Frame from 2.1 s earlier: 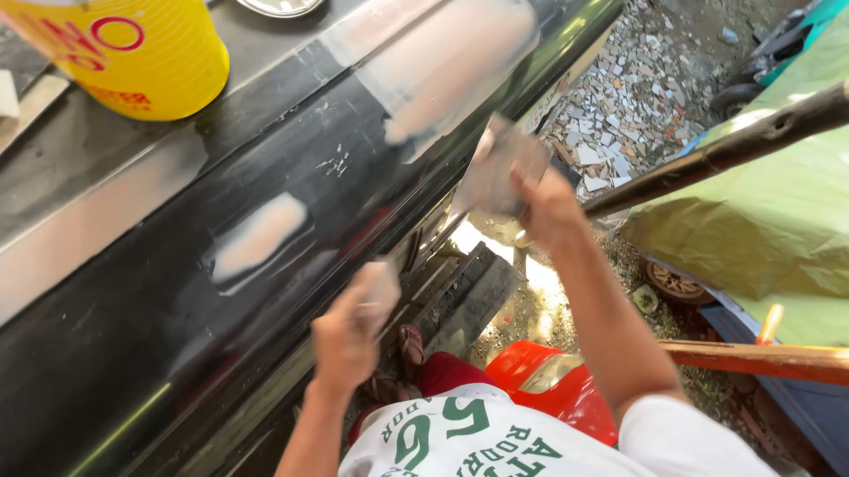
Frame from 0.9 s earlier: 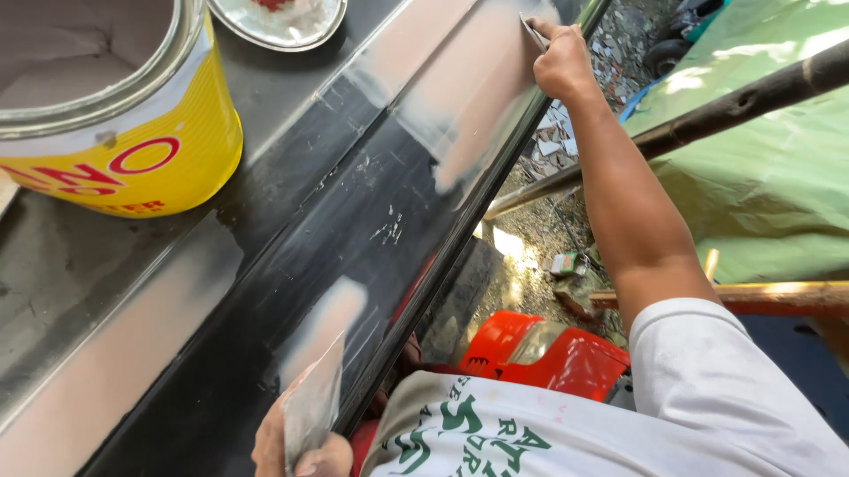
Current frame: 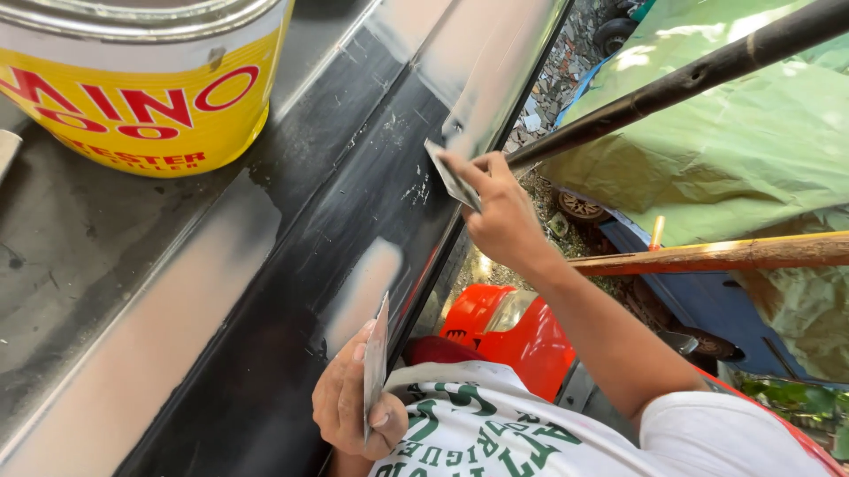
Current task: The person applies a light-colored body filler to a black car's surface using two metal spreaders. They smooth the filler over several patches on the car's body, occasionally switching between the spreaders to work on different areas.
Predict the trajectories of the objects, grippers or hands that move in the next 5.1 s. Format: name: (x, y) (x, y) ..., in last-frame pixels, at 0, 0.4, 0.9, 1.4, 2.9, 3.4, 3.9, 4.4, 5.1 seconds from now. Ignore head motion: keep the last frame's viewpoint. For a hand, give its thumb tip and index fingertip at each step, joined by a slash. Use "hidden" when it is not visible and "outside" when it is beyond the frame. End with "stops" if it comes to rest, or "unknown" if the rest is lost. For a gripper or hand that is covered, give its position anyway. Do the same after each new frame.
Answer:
metal spreader: (375, 364) (374, 364) (371, 361) hidden (374, 361) (373, 354) (373, 346) (370, 356) (401, 348)
metal spreader: (452, 176) (515, 88) (536, 39) outside outside outside outside (468, 114) (605, 317)
right hand: (478, 203)/(444, 153) (513, 112)/(509, 66) (554, 55)/(530, 16) outside outside outside (550, 3)/outside (485, 138)/(458, 89) (639, 324)/(634, 320)

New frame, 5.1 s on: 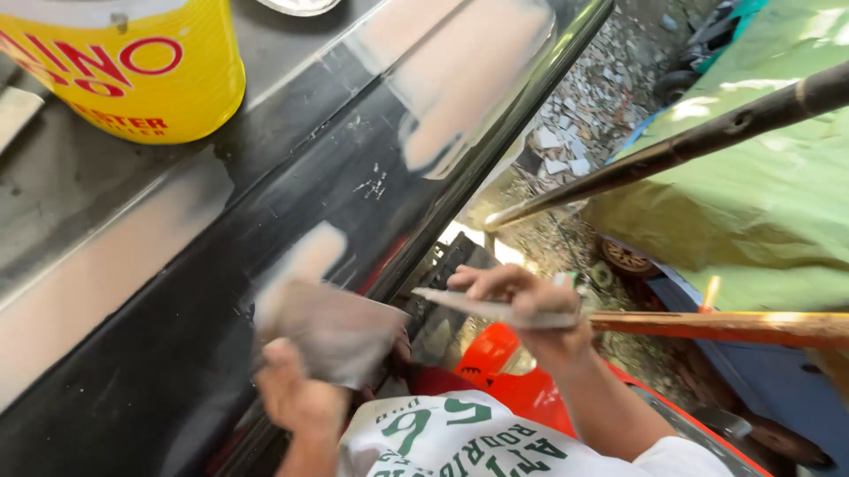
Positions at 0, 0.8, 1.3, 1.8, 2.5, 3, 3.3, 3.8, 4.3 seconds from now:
metal spreader: (332, 331) (522, 328) (392, 292) (253, 336) (246, 344) (245, 356) (242, 339) (332, 345) (234, 352)
metal spreader: (494, 309) (564, 249) (535, 220) (583, 30) (521, 85) (436, 192) (468, 301) (493, 266) (579, 22)
left hand: (289, 346)/(293, 336) (510, 290)/(512, 297) (372, 330)/(346, 278) (207, 322)/(243, 366) (230, 325)/(225, 375) (239, 358)/(220, 405) (264, 384)/(186, 362) (315, 349)/(309, 358) (222, 350)/(228, 380)
right hand: (530, 322)/(517, 313) (582, 246)/(545, 189) (548, 217)/(526, 188) (584, 39)/(581, 15) (530, 111)/(524, 65) (439, 202)/(441, 167) (475, 316)/(454, 286) (537, 265)/(516, 266) (586, 49)/(579, 4)

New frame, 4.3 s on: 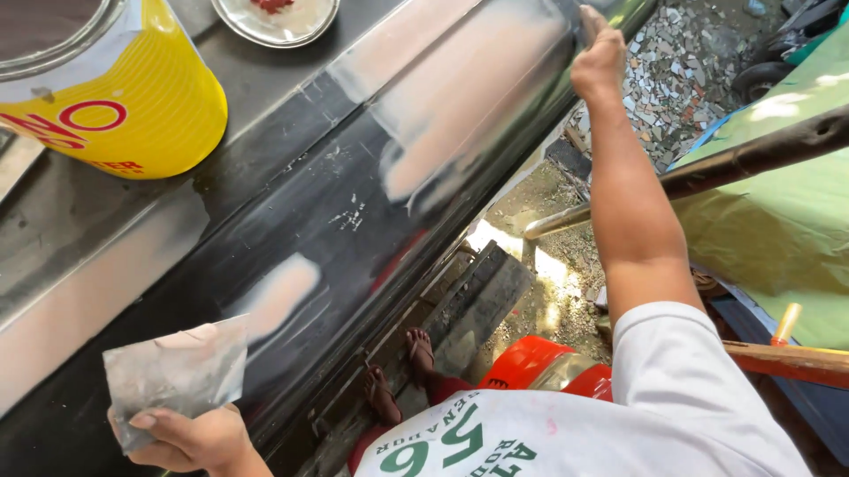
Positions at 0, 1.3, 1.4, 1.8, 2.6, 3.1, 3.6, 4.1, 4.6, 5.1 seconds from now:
metal spreader: (176, 375) (206, 386) (204, 387) (163, 400) (222, 393) (319, 388) (466, 377) (450, 409) (424, 406) (349, 430)
metal spreader: (586, 27) (491, 57) (478, 69) (409, 144) (401, 330) (415, 386) (486, 327) (555, 442) (492, 360) (442, 336)
left hand: (176, 369)/(152, 408) (167, 421)/(218, 384) (162, 425)/(214, 385) (127, 442)/(166, 392) (165, 413)/(198, 401) (298, 424)/(280, 407) (471, 409)/(485, 376) (441, 397)/(440, 359) (378, 413)/(387, 380) (329, 471)/(321, 420)
right hand: (594, 56)/(587, 6) (508, 79)/(493, 41) (495, 93)/(481, 53) (417, 170)/(415, 124) (417, 349)/(406, 335) (432, 406)/(405, 397) (480, 338)/(467, 347) (542, 441)/(530, 444) (517, 350)/(517, 363) (453, 320)/(444, 321)

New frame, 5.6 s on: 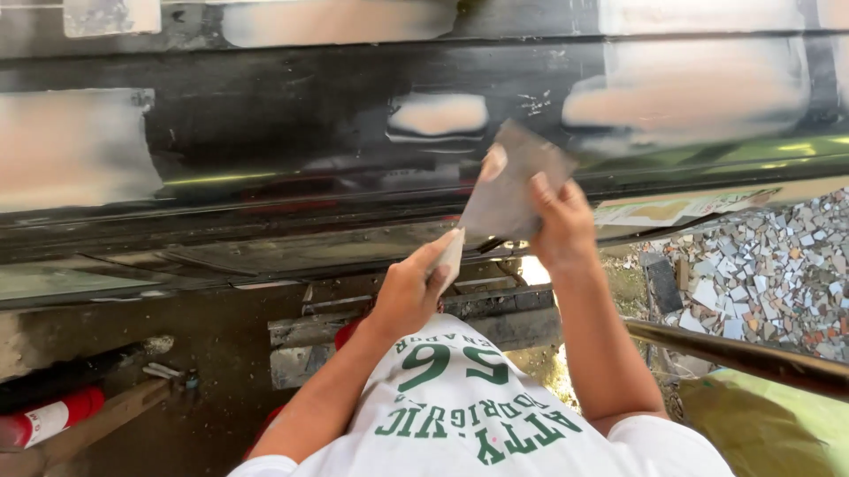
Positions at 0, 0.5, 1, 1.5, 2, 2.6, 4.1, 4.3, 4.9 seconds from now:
metal spreader: (448, 260) (443, 125) (467, 140) (344, 215) (268, 176) (267, 170) (265, 169) (257, 168) (273, 169)
metal spreader: (515, 183) (649, 148) (717, 252) (415, 128) (418, 145) (428, 138) (411, 139) (393, 118) (395, 119)
left hand: (446, 265)/(457, 230) (438, 90)/(467, 103) (473, 109)/(485, 122) (330, 177)/(333, 182) (244, 136)/(291, 148) (238, 132)/(291, 141) (237, 131)/(287, 142) (226, 132)/(288, 144) (239, 131)/(300, 142)
right hand: (540, 177)/(536, 175) (648, 173)/(676, 119) (719, 276)/(763, 229) (450, 140)/(413, 119) (450, 178)/(406, 142) (459, 165)/(414, 130) (444, 169)/(405, 132) (431, 119)/(391, 103) (432, 144)/(394, 113)

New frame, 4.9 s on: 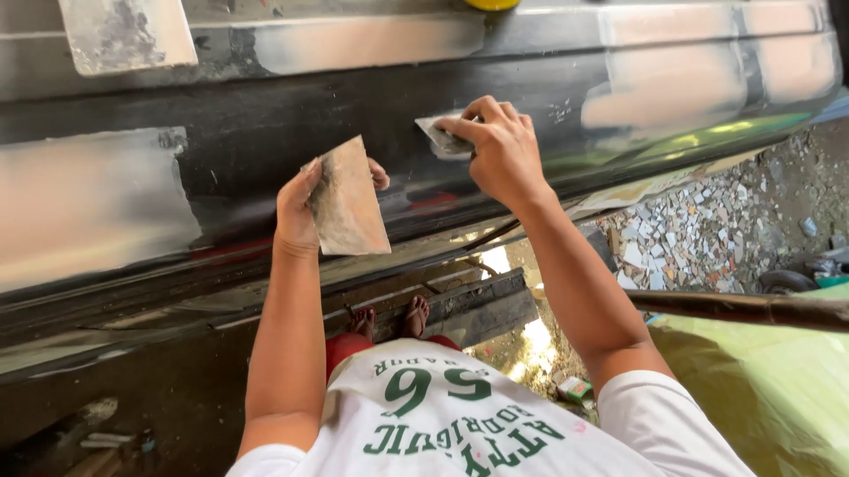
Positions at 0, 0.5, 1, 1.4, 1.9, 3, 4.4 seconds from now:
metal spreader: (349, 197) (351, 197) (348, 198) (352, 196) (350, 196) (352, 194) (444, 261)
metal spreader: (446, 134) (448, 135) (459, 186) (496, 128) (471, 156) (475, 186) (492, 270)
left hand: (315, 162)/(372, 166) (318, 164)/(370, 166) (317, 163)/(369, 168) (319, 162)/(371, 167) (318, 159)/(371, 167) (320, 159)/(371, 165) (437, 226)/(437, 218)
right hand: (484, 155)/(446, 128) (493, 149)/(449, 125) (494, 208)/(447, 178) (524, 142)/(483, 120) (506, 176)/(466, 145) (496, 211)/(459, 175) (501, 258)/(491, 214)

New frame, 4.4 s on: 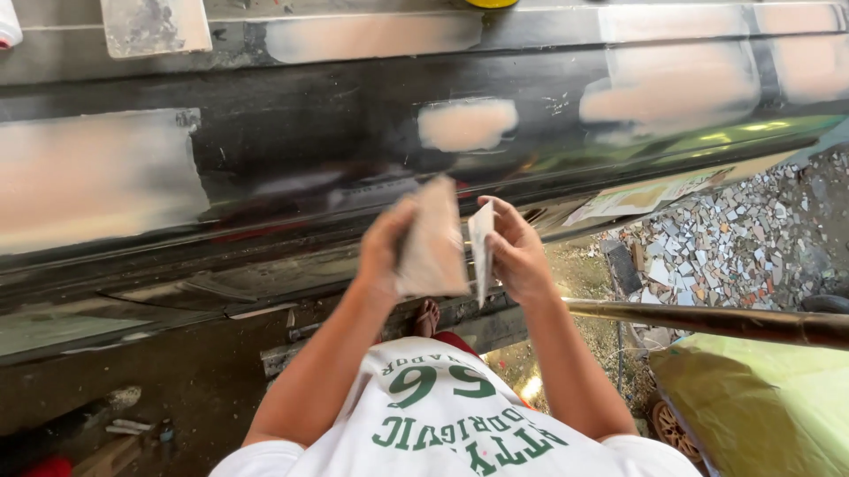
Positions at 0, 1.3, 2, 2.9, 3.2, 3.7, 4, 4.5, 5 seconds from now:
metal spreader: (432, 240) (328, 125) (333, 193) (348, 396) outside (393, 381) (307, 370) (160, 379) (34, 380)
metal spreader: (480, 252) (428, 108) (436, 214) (394, 429) (343, 452) (356, 338) (307, 318) (175, 298) (160, 336)
left hand: (425, 204)/(427, 199) (294, 97)/(305, 82) (296, 220)/(314, 180) (310, 434)/(307, 372) outside (360, 371)/(351, 345) (273, 355)/(272, 326) (108, 367)/(126, 335) outside/(10, 349)
right hand: (487, 237)/(482, 198) (455, 113)/(425, 106) (453, 215)/(442, 199) (435, 422)/(408, 438) (358, 452)/(320, 460) (328, 334)/(289, 293) (302, 332)/(267, 297) (174, 332)/(153, 287) (153, 325)/(146, 299)

